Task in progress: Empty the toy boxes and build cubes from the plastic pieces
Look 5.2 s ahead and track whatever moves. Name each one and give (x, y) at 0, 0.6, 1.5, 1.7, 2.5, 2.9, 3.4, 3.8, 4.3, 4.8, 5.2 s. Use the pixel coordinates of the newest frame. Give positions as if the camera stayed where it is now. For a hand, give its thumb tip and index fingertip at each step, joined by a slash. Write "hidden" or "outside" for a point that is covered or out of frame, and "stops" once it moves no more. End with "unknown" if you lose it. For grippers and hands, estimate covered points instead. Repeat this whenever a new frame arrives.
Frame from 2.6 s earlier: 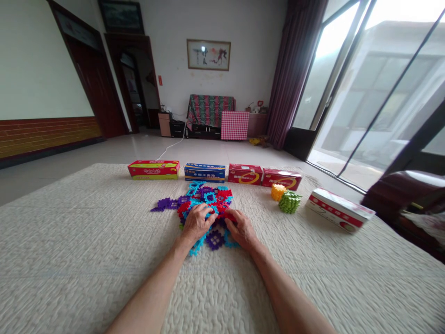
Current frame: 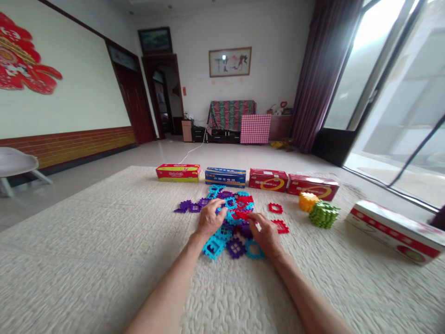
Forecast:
red toothed piece: (243, 215) (276, 217) (276, 217) (276, 217) (276, 217) (276, 217) (276, 217) (276, 217) (276, 217) (276, 217) hidden
solid red square piece: hidden hidden hidden hidden hidden (235, 234) (233, 231) (241, 219) (238, 217) (243, 220) (276, 213)
red toothed piece: hidden hidden (201, 210) (195, 204) (208, 204) (210, 204) (213, 203) (215, 203) (225, 207) (240, 211) (272, 205)
light blue window piece: (224, 233) (224, 233) (224, 233) (219, 241) (215, 246) stops
left hand: (221, 208)/(223, 201) (198, 212)/(199, 214) (202, 213)/(200, 214) (196, 203)/(195, 203) (211, 204)/(213, 201) (224, 220)/(229, 212) (215, 213)/(219, 206) (217, 203)/(220, 195) (227, 208)/(230, 201) (237, 212)/(242, 207) (222, 202)/(225, 199)
right hand: (251, 219)/(246, 217) (256, 220)/(252, 215) (239, 235)/(233, 223) (234, 238)/(230, 226) (234, 240)/(232, 233) (233, 241)/(233, 233) (233, 239)/(236, 240) (243, 218)/(240, 218) (246, 217)/(243, 210) (249, 218)/(248, 215) (278, 207)/(277, 203)

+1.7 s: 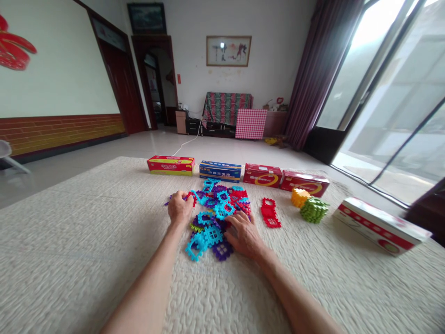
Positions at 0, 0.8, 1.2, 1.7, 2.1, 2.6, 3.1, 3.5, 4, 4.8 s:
solid red square piece: hidden hidden (229, 229) (227, 226) (236, 214) (232, 212) (238, 215) (270, 208) (277, 211) (277, 211)
red toothed piece: (189, 198) (203, 198) (205, 198) (208, 198) (210, 198) (220, 202) (235, 206) (267, 200) hidden hidden
left hand: (190, 197)/(189, 197) (205, 198)/(208, 195) (218, 215)/(223, 207) (209, 207)/(214, 200) (212, 197)/(215, 189) (222, 202)/(225, 195) (232, 207)/(237, 202) (217, 196)/(220, 194) (227, 189)/(230, 186) (216, 189)/(219, 185)
right hand: (228, 232)/(225, 221) (228, 234)/(226, 227) (227, 236)/(227, 228) (227, 234)/(230, 235) (238, 213)/(235, 213) (241, 212)/(238, 205) (244, 213)/(243, 210) (273, 202)/(271, 199) (249, 203)/(243, 196) (239, 207)/(235, 202)

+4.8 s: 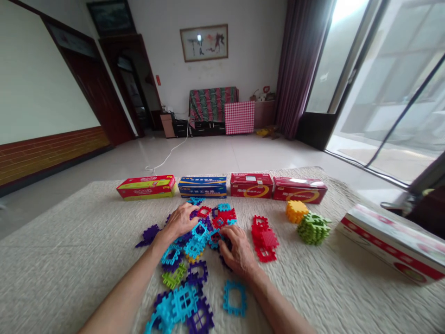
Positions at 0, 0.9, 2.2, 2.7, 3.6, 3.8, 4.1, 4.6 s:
red square frame piece: (204, 212) (204, 212) (208, 208) (208, 210) (249, 216) (248, 222) stops
left hand: (195, 216)/(200, 209) (188, 216)/(196, 213) (211, 212)/(207, 210) (209, 216)/(207, 207) (249, 222)/(246, 205) (233, 208)/(233, 199) (225, 210)/(227, 202) (204, 211)/(207, 202)
right hand: (222, 241)/(217, 235) (222, 240)/(218, 236) (229, 233)/(223, 228) (269, 216)/(266, 210) (275, 212)/(270, 206) (265, 214)/(259, 209) (246, 225)/(240, 221) (247, 225)/(244, 224)

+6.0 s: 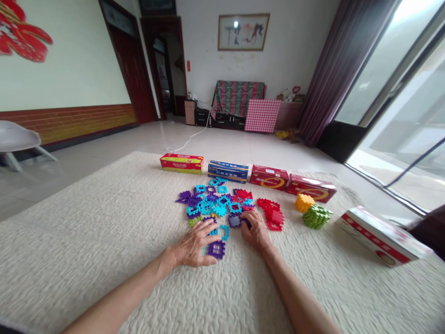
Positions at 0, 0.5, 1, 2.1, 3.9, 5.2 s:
yellow plastic piece: hidden hidden (212, 208) (243, 210) (305, 199) (305, 199)
light blue square frame piece: (221, 233) (219, 219) (219, 219) hidden hidden hidden
purple window piece: (216, 250) (215, 229) (214, 232) hidden hidden hidden
left hand: (214, 261)/(222, 239) (215, 233)/(218, 225) (213, 212)/(213, 206) (246, 216)/(248, 205) (262, 198)/(262, 192) (238, 194)/(242, 191)
right hand: (245, 222)/(239, 218) (246, 222)/(241, 219) (247, 221)/(242, 219) (257, 224)/(255, 208) (319, 196)/(306, 186) (265, 207)/(261, 201)

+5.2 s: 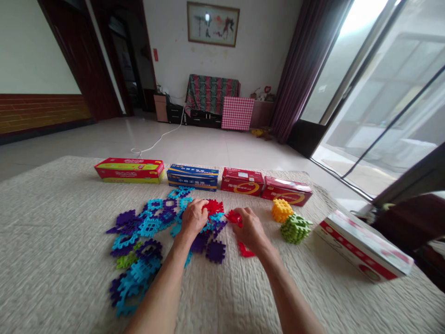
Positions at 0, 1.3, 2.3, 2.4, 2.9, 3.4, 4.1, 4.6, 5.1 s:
red toothed square piece: (215, 207) (218, 198) (240, 204) stops
left hand: (204, 208)/(209, 204) (201, 210)/(205, 208) (194, 208)/(201, 206) (193, 208)/(200, 206) (199, 208)/(202, 205) (199, 215)/(204, 213) (217, 221)/(222, 216) (222, 244)/(224, 236) (217, 224)/(216, 226)
right hand: (236, 224)/(232, 216) (217, 196)/(215, 190) (233, 205)/(229, 198) (219, 215)/(213, 207) (203, 229)/(202, 217) (204, 229)/(202, 217) (248, 224)/(248, 215) (254, 233)/(258, 219) (254, 233)/(258, 218)

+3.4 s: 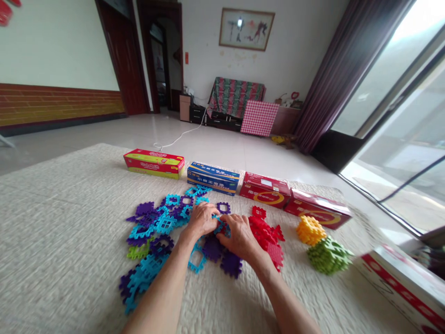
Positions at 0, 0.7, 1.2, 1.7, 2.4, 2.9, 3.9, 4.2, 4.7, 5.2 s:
left hand: (215, 218)/(220, 217) (235, 229)/(241, 224) (239, 255)/(241, 246) (234, 232)/(233, 233) (262, 221)/(264, 216) (260, 217)/(266, 217) (257, 215)/(262, 214) (254, 211)/(260, 210) (238, 204)/(240, 197) (239, 205)/(243, 198)
right hand: (220, 234)/(219, 220) (270, 238)/(271, 228) (277, 250)/(282, 234) (276, 250)/(282, 234) (282, 238)/(285, 226) (271, 234)/(268, 223) (270, 236)/(268, 246) (276, 231)/(270, 243) (270, 225)/(260, 217) (271, 213)/(265, 209)

